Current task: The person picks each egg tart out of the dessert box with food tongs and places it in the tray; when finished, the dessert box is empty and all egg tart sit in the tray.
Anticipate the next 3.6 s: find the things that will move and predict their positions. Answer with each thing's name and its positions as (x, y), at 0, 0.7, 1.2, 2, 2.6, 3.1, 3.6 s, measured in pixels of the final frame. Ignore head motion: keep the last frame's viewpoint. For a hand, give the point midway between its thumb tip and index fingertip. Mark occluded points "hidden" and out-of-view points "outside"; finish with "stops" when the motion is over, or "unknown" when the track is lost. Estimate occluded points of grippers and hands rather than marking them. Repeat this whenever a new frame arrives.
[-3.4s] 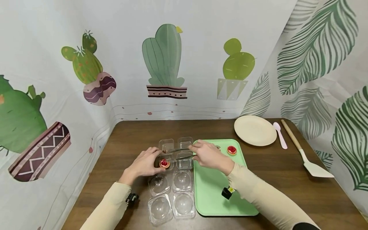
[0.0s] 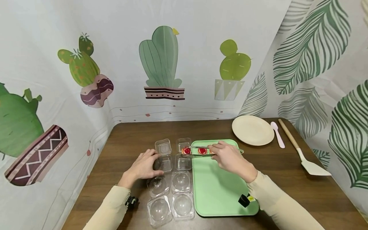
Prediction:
metal food tongs: (209, 151) (226, 162) (227, 165) (233, 164) (250, 160) (266, 171) (268, 174)
egg tart with red topping: (187, 151) (202, 158) (204, 164) (204, 168) stops
right hand: (210, 152) (226, 163) (228, 167) (234, 167) (254, 168) (271, 176) (273, 180)

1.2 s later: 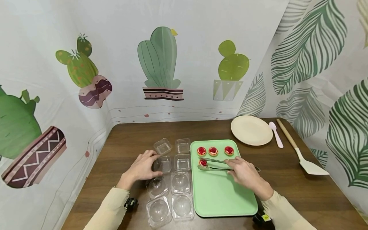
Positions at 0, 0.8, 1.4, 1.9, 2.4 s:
metal food tongs: (227, 165) (232, 164) (249, 160) (265, 171) (267, 174)
right hand: (227, 168) (233, 167) (253, 167) (270, 176) (272, 180)

